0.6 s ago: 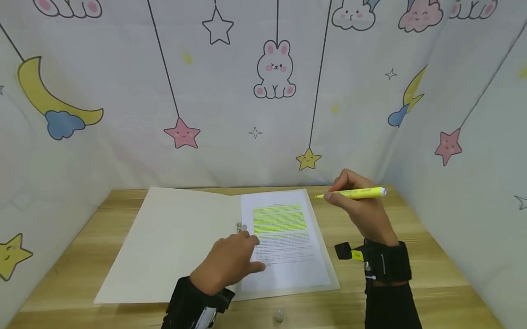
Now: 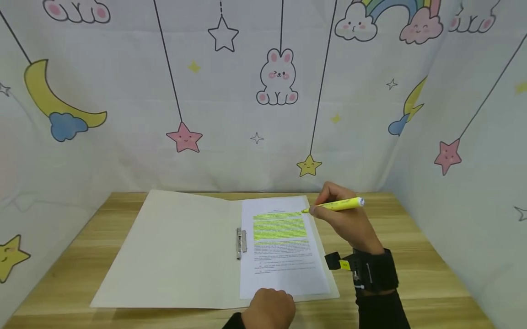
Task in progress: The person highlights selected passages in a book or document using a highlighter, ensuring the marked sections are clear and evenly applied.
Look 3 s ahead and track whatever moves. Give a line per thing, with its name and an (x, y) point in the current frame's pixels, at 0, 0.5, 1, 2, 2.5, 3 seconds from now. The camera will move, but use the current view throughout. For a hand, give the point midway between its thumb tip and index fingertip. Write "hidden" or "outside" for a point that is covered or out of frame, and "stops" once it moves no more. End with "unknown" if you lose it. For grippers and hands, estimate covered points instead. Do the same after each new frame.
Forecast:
yellow highlighter: (334, 206) (332, 205) (319, 208) (297, 212) (295, 213) (292, 224)
clear highlighter cap: (274, 281) (269, 246) (266, 219) (263, 222) (261, 220) (265, 225)
right hand: (308, 208) (305, 209) (296, 211) (274, 217) (278, 214) (275, 230)

